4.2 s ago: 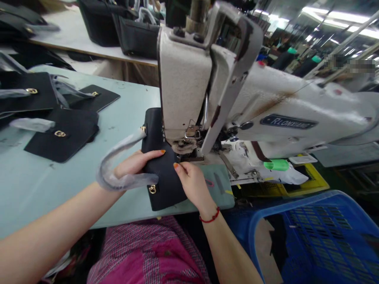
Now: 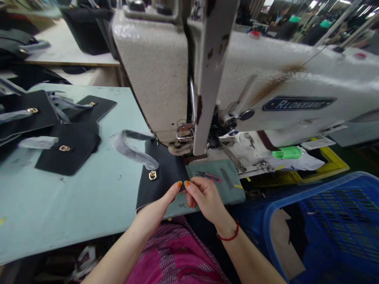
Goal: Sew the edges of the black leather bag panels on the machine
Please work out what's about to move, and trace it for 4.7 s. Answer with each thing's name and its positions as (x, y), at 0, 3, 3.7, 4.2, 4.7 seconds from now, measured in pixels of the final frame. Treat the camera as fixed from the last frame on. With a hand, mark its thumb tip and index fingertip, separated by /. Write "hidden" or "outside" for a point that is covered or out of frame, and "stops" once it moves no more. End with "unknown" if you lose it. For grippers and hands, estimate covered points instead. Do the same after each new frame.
black leather bag panel with wrapped handle: (161, 170) (142, 180) (140, 179) (137, 183) (145, 177)
left hand: (176, 183)/(176, 190) (181, 178)/(183, 175) (161, 189)/(166, 154) (169, 185)/(165, 153) (157, 181)/(160, 168)
right hand: (185, 182)/(187, 198) (192, 178)/(187, 181) (175, 164)/(185, 179) (177, 158)/(188, 172) (180, 170)/(191, 183)

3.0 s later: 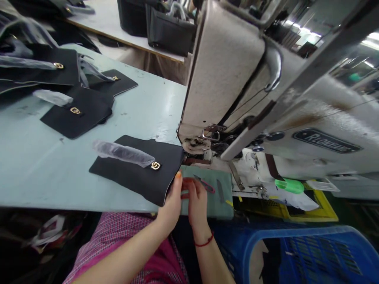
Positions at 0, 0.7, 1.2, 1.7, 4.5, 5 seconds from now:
black leather bag panel with wrapped handle: (141, 166) (140, 164) (136, 167) (145, 164) (137, 148) (128, 150)
left hand: (180, 176)/(180, 174) (156, 181)/(172, 149) (165, 179)/(171, 147) (155, 171)/(161, 160) (158, 154)/(153, 156) unknown
right hand: (189, 180)/(182, 182) (179, 161)/(184, 179) (182, 156)/(189, 173) (182, 169)/(187, 185) (184, 153)/(173, 167) (183, 161)/(175, 171)

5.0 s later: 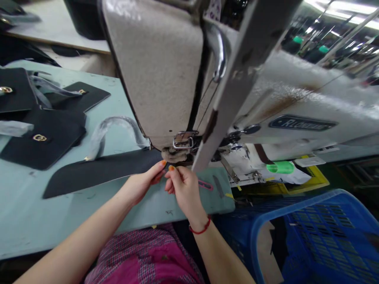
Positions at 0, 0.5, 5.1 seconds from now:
black leather bag panel with wrapped handle: (107, 170) (104, 163) (159, 220)
right hand: (172, 167)/(166, 179) (169, 195)/(167, 205) unknown

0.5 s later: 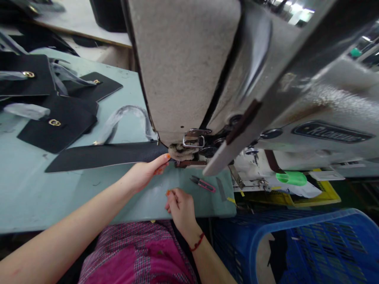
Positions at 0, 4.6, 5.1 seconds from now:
black leather bag panel with wrapped handle: (110, 155) (158, 218) (108, 235)
left hand: (170, 156)/(162, 169) (163, 159)/(169, 160) (126, 188)/(121, 167)

